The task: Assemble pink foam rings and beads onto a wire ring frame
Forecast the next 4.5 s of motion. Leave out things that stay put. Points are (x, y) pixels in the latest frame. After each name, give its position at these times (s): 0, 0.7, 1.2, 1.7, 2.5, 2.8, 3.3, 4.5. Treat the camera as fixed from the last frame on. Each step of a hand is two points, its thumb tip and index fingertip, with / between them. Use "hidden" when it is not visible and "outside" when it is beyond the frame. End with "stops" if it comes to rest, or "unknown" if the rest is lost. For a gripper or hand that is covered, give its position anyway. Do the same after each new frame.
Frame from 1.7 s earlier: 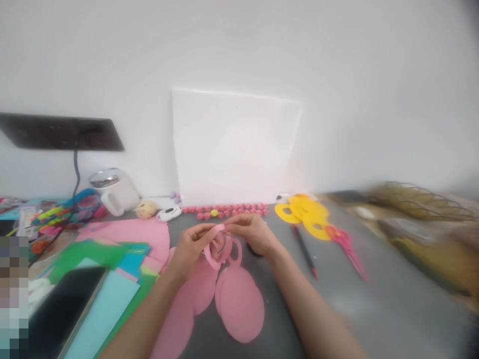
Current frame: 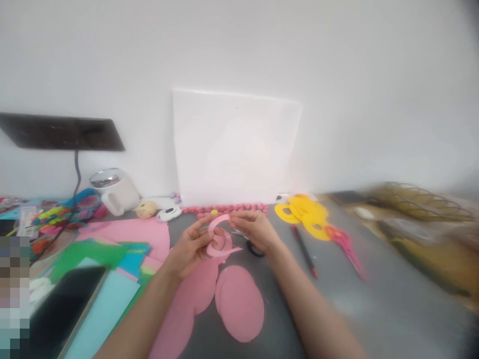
pink spiral-cut strip: (217, 236) (227, 235) stops

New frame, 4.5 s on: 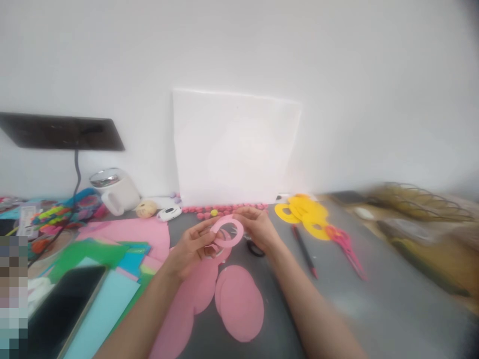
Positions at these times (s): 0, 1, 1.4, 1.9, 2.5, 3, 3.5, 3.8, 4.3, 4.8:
left hand: (217, 231)/(222, 218) (218, 231)/(224, 222) (217, 231)/(224, 229) (218, 234)/(223, 225) (218, 234)/(225, 232) (218, 231)/(224, 225) (219, 234)/(226, 229) (219, 234)/(226, 230) (220, 234)/(228, 230) (219, 231)/(224, 235)

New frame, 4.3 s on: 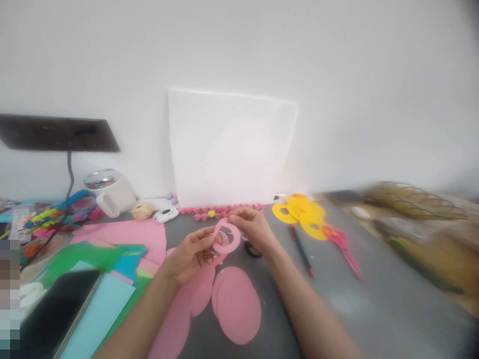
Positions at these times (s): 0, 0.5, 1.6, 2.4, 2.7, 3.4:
left hand: (217, 236)/(225, 231) (215, 233)/(221, 237) (216, 231)/(218, 240) (214, 231)/(221, 233) (216, 234)/(221, 232) (217, 235)/(223, 229)

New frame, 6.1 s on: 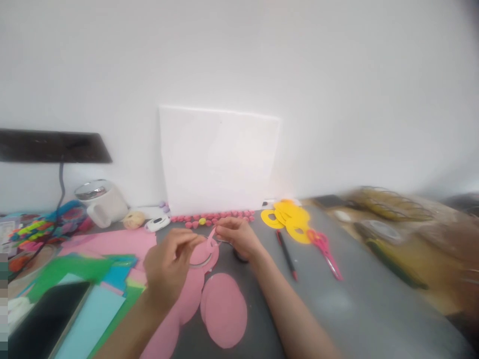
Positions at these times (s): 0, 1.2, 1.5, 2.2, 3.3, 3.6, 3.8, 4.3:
left hand: (187, 243)/(188, 245) (209, 237)/(211, 241) (207, 239)/(210, 238) (208, 241)/(210, 238) (210, 241)/(211, 242) (209, 240)/(210, 241) (210, 242)/(207, 244) (207, 239)/(207, 244)
right hand: (218, 230)/(218, 226) (211, 235)/(214, 233) (212, 232)/(210, 231) (211, 235)/(209, 233) (209, 239)/(211, 237) (210, 237)/(208, 236) (209, 241)/(211, 239) (210, 242)/(207, 240)

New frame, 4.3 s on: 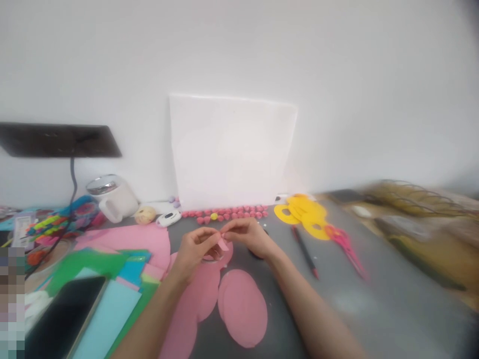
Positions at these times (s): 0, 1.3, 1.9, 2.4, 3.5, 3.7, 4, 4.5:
pink spiral-cut strip: (222, 241) (222, 233) (222, 231) (222, 232) (220, 232) (220, 232) (219, 232) (217, 230)
left hand: (222, 234)/(222, 239) (222, 233)/(219, 233) (224, 237)/(219, 236) (224, 237)/(220, 237) (222, 234)/(217, 233) (222, 234)/(217, 232) (220, 233)/(218, 233) (219, 231)/(216, 228)

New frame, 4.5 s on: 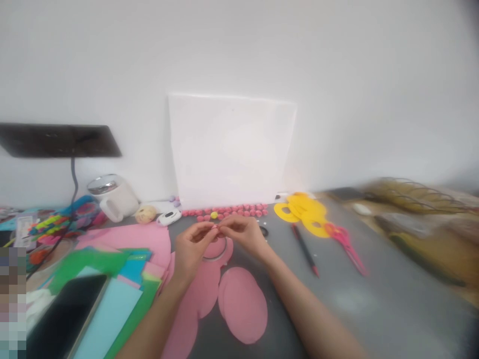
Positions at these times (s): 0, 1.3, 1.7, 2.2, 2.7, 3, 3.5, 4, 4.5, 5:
pink spiral-cut strip: (216, 228) (217, 228) (217, 229) (216, 229) (215, 228) (216, 227) (212, 227) (210, 237) (204, 230) (200, 223)
thin white tape roll: (214, 246) (214, 246) (214, 246) (214, 246) (214, 246) (214, 246) (214, 246) (213, 245) (213, 237) (206, 227)
black-handled scissors: (258, 238) (258, 238) (258, 238) (258, 238) (258, 238) (258, 238) (258, 238) (254, 241) (253, 240) (245, 233)
left hand: (219, 229)/(216, 226) (219, 234)/(215, 219) (217, 230)/(215, 226) (219, 230)/(216, 224) (217, 230)/(216, 223) (216, 230)/(214, 223) (215, 230)/(214, 224) (215, 237)/(218, 234) (206, 232)/(206, 226) (201, 229)/(199, 223)
right hand: (221, 229)/(219, 232) (224, 230)/(224, 235) (222, 231)/(222, 238) (221, 230)/(222, 236) (220, 231)/(220, 235) (220, 230)/(222, 237) (232, 229)/(227, 228) (254, 239)/(248, 236) (260, 243)/(250, 236) (252, 238)/(241, 232)

